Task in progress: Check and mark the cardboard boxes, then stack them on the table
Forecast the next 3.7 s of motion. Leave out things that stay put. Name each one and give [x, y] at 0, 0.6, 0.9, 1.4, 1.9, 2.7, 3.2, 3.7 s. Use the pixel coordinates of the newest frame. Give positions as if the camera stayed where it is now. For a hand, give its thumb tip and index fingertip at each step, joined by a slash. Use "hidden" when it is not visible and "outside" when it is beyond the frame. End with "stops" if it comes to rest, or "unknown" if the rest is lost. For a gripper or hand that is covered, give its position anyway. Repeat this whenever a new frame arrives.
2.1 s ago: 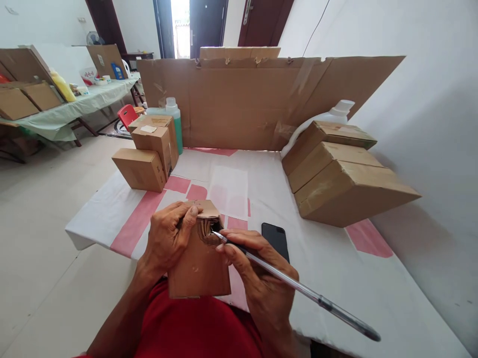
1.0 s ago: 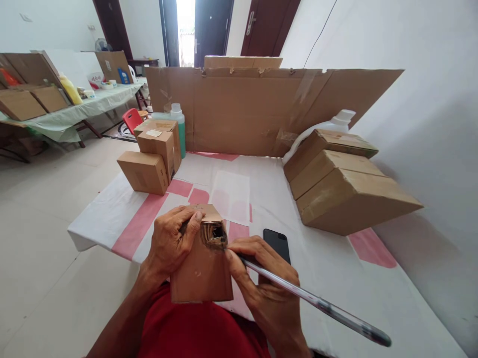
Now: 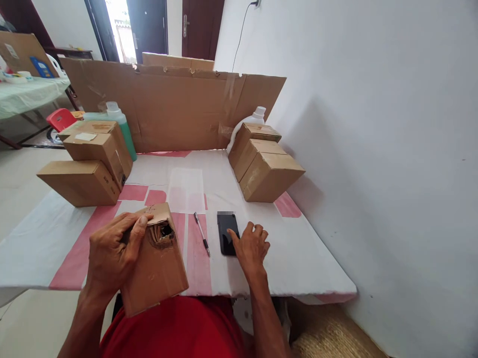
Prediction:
black smartphone: [228, 233] [226, 233] [221, 235] [237, 234] [163, 262] [141, 270] [210, 237] [226, 231]
cardboard box with torn corner: [155, 262] [154, 263] [152, 264] [151, 263] [142, 276] [134, 244] [141, 260] [144, 251]
left hand: [144, 220]/[152, 216] [144, 221]/[152, 218] [144, 221]/[153, 219] [145, 221]/[154, 219] [143, 226]/[153, 227] [140, 228]/[152, 232] [131, 214]/[141, 214] [131, 204]/[138, 208]
right hand: [230, 230]/[241, 228] [218, 235]/[232, 231] [222, 238]/[227, 235] [239, 239]/[233, 224] [204, 231]/[158, 246] [187, 240]/[140, 261] [245, 220]/[207, 221] [239, 221]/[217, 227]

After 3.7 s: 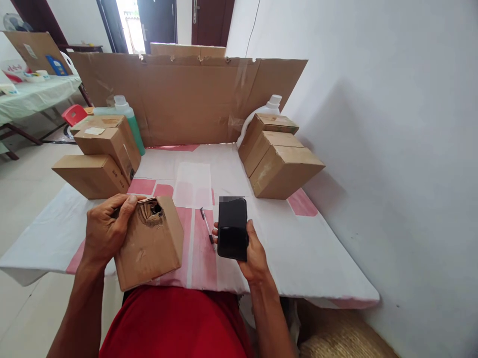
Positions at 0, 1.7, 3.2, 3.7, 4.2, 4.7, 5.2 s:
black smartphone: [232, 228] [239, 238] stops
cardboard box with torn corner: [149, 244] [146, 225] [310, 190] [302, 192] [293, 195] stops
flat cardboard box with printed text: [91, 176] [91, 176] [91, 176] [91, 176] [120, 188] [141, 197] [158, 208]
left hand: [136, 198]/[143, 201] [109, 234]/[124, 227] [293, 210]/[273, 187] [83, 196]/[49, 187] unknown
right hand: [247, 218]/[224, 223] [178, 218]/[192, 202] [331, 208]/[309, 207] unknown

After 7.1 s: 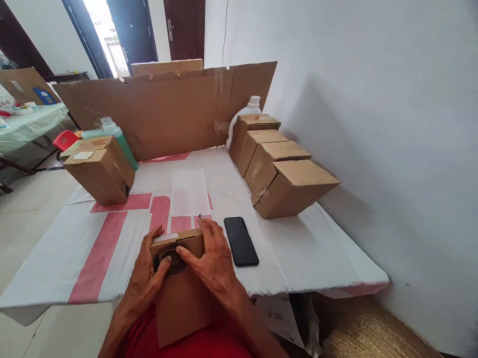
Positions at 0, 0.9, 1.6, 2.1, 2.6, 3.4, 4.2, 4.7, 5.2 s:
clear ballpoint pen: [200, 217] [215, 218] [183, 254] [207, 209] [201, 220] [194, 223] stops
black smartphone: [240, 241] [240, 241] [240, 241] [240, 241] [240, 241] [237, 244] [164, 283] [132, 297] [160, 276]
flat cardboard box with printed text: [184, 286] [188, 283] [192, 283] [193, 281] [189, 280] [188, 281] [192, 279] [196, 266] [189, 280]
left hand: [166, 253]/[160, 229] [171, 267]/[153, 234] [182, 274]/[160, 228] [178, 272]/[158, 230] [173, 264]/[153, 232] [172, 264]/[152, 233] [174, 270]/[163, 236] [147, 282]/[169, 270] [175, 266]/[159, 231]
right hand: [182, 245]/[195, 221] [216, 230]/[219, 236] [174, 261]/[177, 265] [197, 213]/[200, 215] [207, 231]/[208, 233] [232, 246]/[247, 241] [198, 245]/[163, 270] [173, 261]/[142, 293] [193, 246]/[162, 266]

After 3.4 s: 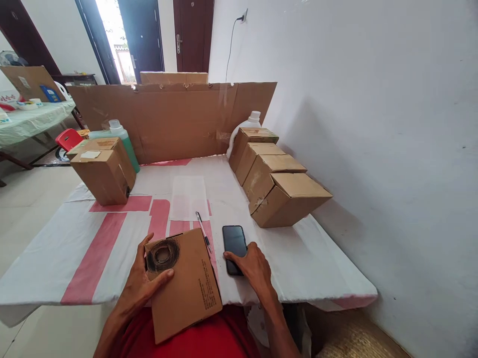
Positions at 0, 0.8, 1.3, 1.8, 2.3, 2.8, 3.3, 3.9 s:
black smartphone: [235, 249] [179, 275] [156, 287] [180, 270] [219, 252] [229, 222] [226, 226] [229, 227]
flat cardboard box with printed text: [184, 284] [189, 282] [194, 269] [186, 283] [188, 280] [184, 277] [166, 261] [158, 267]
left hand: [172, 264]/[153, 234] [175, 270]/[164, 237] [149, 280]/[169, 270] [174, 267]/[160, 233] [174, 264]/[156, 233] [168, 260]/[151, 235] [147, 239]/[139, 230] [124, 272]/[128, 257]
right hand: [229, 252]/[244, 248] [199, 247]/[165, 269] [175, 260]/[143, 290] [194, 247]/[165, 265] [230, 234]/[205, 239] [233, 209]/[232, 223] [234, 223]/[231, 223] [179, 292]/[181, 256]

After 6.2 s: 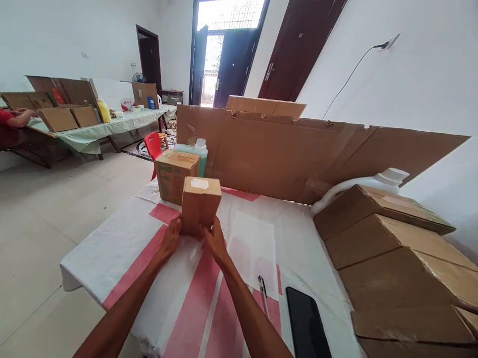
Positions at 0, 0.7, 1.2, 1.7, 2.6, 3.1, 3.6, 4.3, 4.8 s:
clear ballpoint pen: [264, 297] [264, 297] [264, 297] [264, 297] [264, 297] [264, 297] [264, 297] [263, 304] [297, 316]
narrow cardboard box with white label: [199, 206] [157, 342] [199, 333] [227, 330] [260, 352] outside outside outside outside
right hand: [200, 225]/[205, 210] outside outside [238, 342]/[245, 311] [276, 325]/[256, 311] outside [271, 330]/outside [261, 328]/[263, 322] [291, 324]/[292, 352]

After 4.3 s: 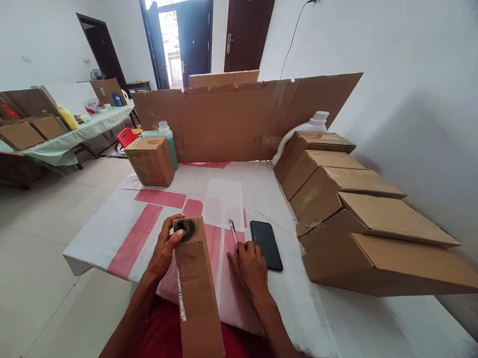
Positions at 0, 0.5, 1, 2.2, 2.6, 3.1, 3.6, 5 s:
clear ballpoint pen: [234, 236] [248, 229] [264, 245] [259, 233] [219, 229] [216, 244] [216, 244] hidden
black smartphone: [266, 245] [266, 245] [266, 245] [266, 245] [266, 245] [266, 245] [263, 240] [176, 251]
left hand: [181, 228]/[183, 219] [185, 230]/[186, 218] [202, 249]/[196, 216] [202, 256]/[195, 219] [191, 246]/[185, 216] stops
right hand: [234, 251]/[236, 248] [247, 237]/[250, 253] [232, 238]/[236, 239] [237, 223]/[230, 228] [215, 247]/[219, 256] [241, 248]/[251, 247] [254, 249]/[275, 249] [213, 243]/[174, 260]

